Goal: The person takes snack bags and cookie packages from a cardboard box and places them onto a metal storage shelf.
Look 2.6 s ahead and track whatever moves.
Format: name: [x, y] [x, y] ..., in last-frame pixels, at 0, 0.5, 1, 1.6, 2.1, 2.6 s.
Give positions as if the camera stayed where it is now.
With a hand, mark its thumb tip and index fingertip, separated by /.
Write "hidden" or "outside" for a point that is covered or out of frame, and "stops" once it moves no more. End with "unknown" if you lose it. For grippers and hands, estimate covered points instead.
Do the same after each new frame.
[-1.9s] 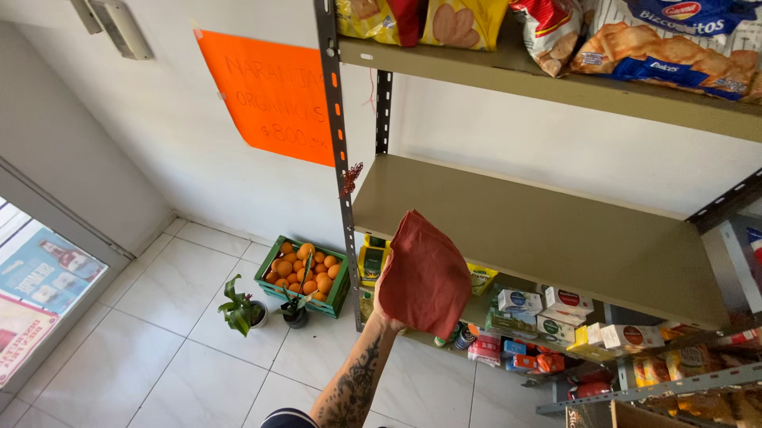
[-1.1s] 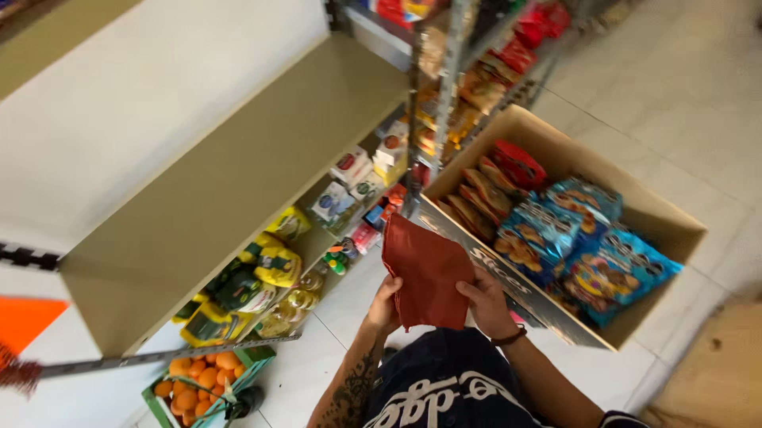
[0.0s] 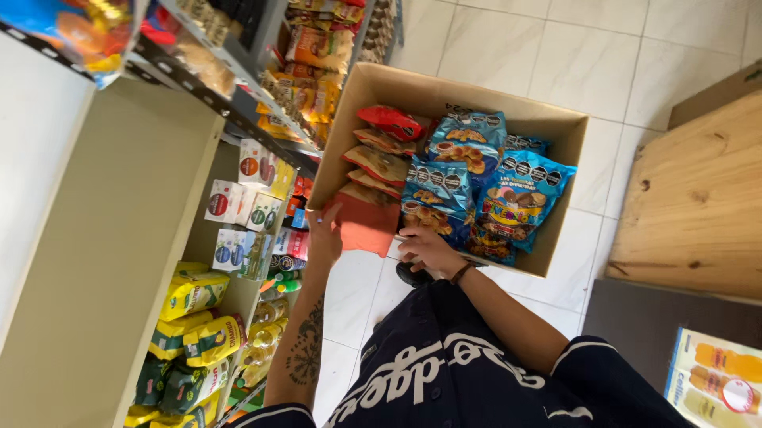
red cleaning cloth: [364, 224] [352, 212] stops
blue Pepas cookie bag: [435, 200] [435, 200] [436, 200] [434, 198] [451, 203] [392, 226]
left hand: [337, 229]/[340, 204] [386, 241]/[396, 223] [407, 254]/[416, 234] [407, 230]/[412, 211] [407, 212]/[401, 194] [381, 256]/[375, 222]
right hand: [401, 245]/[398, 233] [470, 227]/[467, 221] [449, 209]/[465, 196] [455, 198]/[466, 212] [481, 198]/[477, 198] [419, 214]/[418, 180]

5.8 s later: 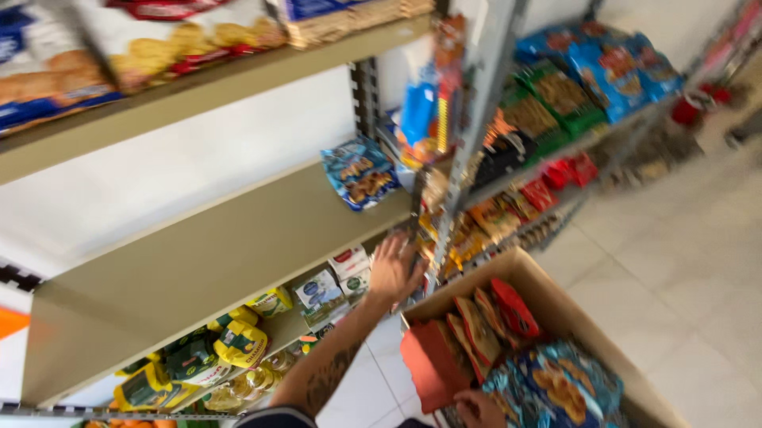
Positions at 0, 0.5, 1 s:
left hand: [427, 260]/[417, 246] [480, 390]/[477, 386] [500, 416]/[497, 418]
right hand: [460, 402]/[458, 395] [508, 414]/[509, 415] [578, 405]/[572, 423]

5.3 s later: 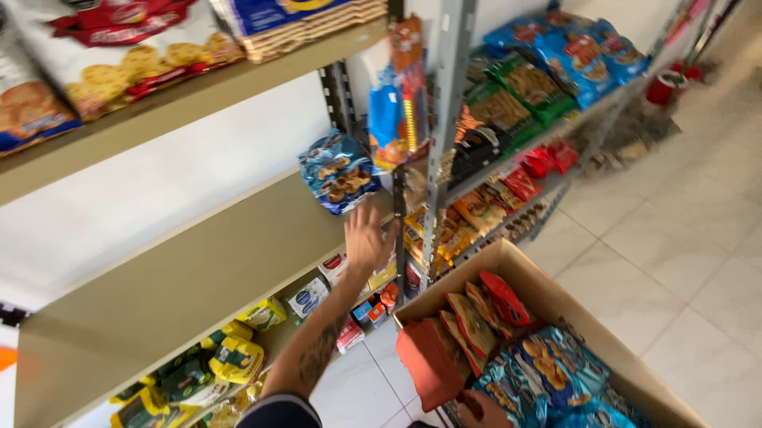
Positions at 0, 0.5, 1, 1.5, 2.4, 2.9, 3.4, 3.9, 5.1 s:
blue Pepas cookie bag: [560, 366] [560, 366] [560, 366] [563, 357] [572, 367] [601, 401] outside outside [505, 419]
left hand: [398, 220]/[381, 207] [478, 373]/[473, 365] outside [506, 417]/[502, 416] [509, 416]/[505, 415] [515, 413]/[514, 414] [546, 413]/[549, 399] outside/[551, 413] outside/[492, 400]
right hand: [459, 401]/[462, 394] [512, 416]/[515, 413] [556, 409]/[551, 409] [568, 376]/[558, 398] [578, 387]/[573, 395] outside/[611, 425] outside outside [496, 401]/[535, 388]

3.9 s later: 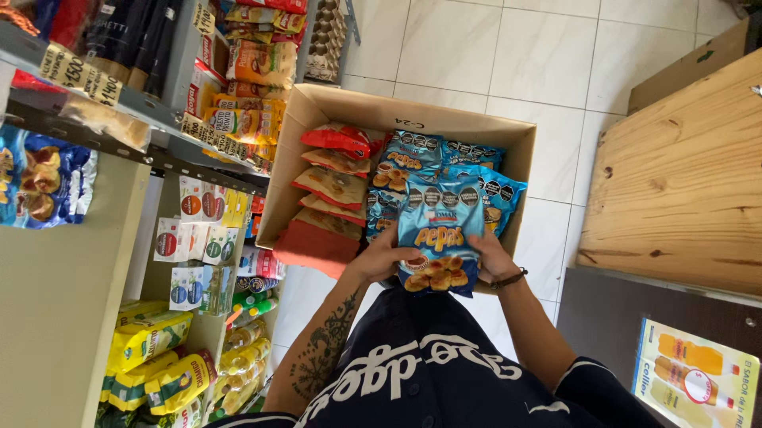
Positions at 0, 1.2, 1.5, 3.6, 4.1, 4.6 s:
blue Pepas cookie bag: [439, 237] [385, 265] [372, 270] outside outside outside
left hand: [419, 256]/[422, 220] [376, 300]/[370, 256] [361, 309]/[356, 265] outside [7, 160]/outside [52, 230]/outside
right hand: [463, 230]/[451, 225] [359, 270]/[394, 218] [345, 279]/[375, 219] unknown

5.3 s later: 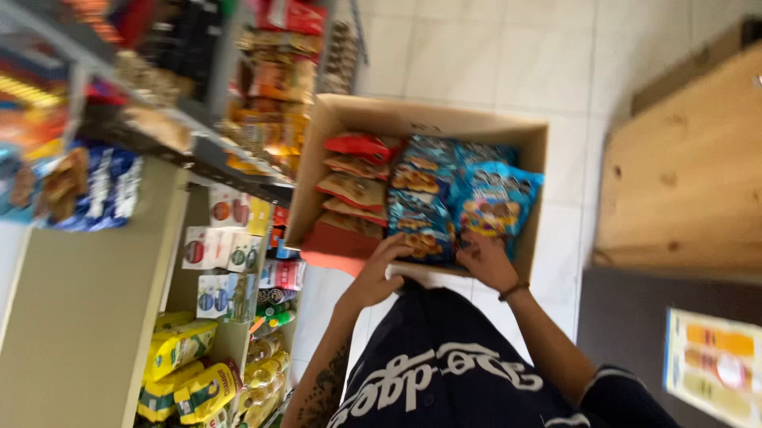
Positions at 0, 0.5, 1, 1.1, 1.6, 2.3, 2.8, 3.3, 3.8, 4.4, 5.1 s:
blue Pepas cookie bag: [420, 226] [420, 226] [418, 230] [420, 229] [479, 251] [435, 267] [393, 258] [322, 259] [231, 255] [99, 177] [105, 165]
left hand: [407, 279]/[413, 249] [427, 263]/[424, 244] [414, 245]/[414, 234] [409, 242]/[413, 231] [411, 239]/[410, 220] [420, 286]/[414, 263] [379, 294]/[370, 258] [298, 299]/[283, 274] [201, 278]/[183, 272] [73, 212]/[36, 202] [26, 208]/[19, 207]
right hand: [454, 255]/[459, 241] [458, 226]/[462, 214] [430, 219]/[446, 221] [435, 214]/[441, 215] [509, 233]/[489, 219] [456, 240]/[463, 223] [406, 277]/[411, 229] [331, 289]/[319, 226] [281, 274]/[266, 217] [337, 262]/[329, 224] [357, 250]/[359, 218]

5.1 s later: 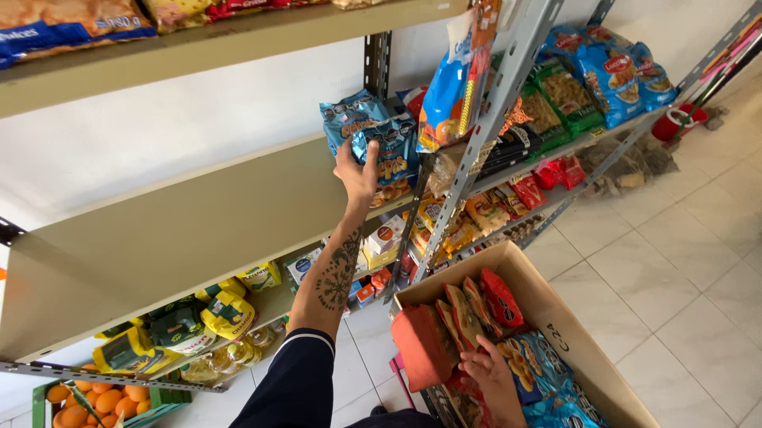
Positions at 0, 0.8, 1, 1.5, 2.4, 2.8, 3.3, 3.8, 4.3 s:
blue Pepas cookie bag: [532, 365] [532, 365] [532, 365] [532, 365] [534, 361] [536, 365] [541, 381] [508, 387] [442, 354]
left hand: [373, 143]/[356, 136] [361, 150]/[356, 141] [355, 162]/[346, 147] [433, 285]/[431, 280] [528, 359]/[505, 336] [535, 372]/[504, 346] [545, 380]/[519, 379] [498, 412]/[505, 373] [429, 368]/[435, 336]
right hand: [468, 354]/[480, 336] [462, 373]/[465, 355] [465, 378]/[467, 362] [470, 385]/[468, 372] outside outside outside [520, 410]/[534, 408] [448, 368]/[468, 334]

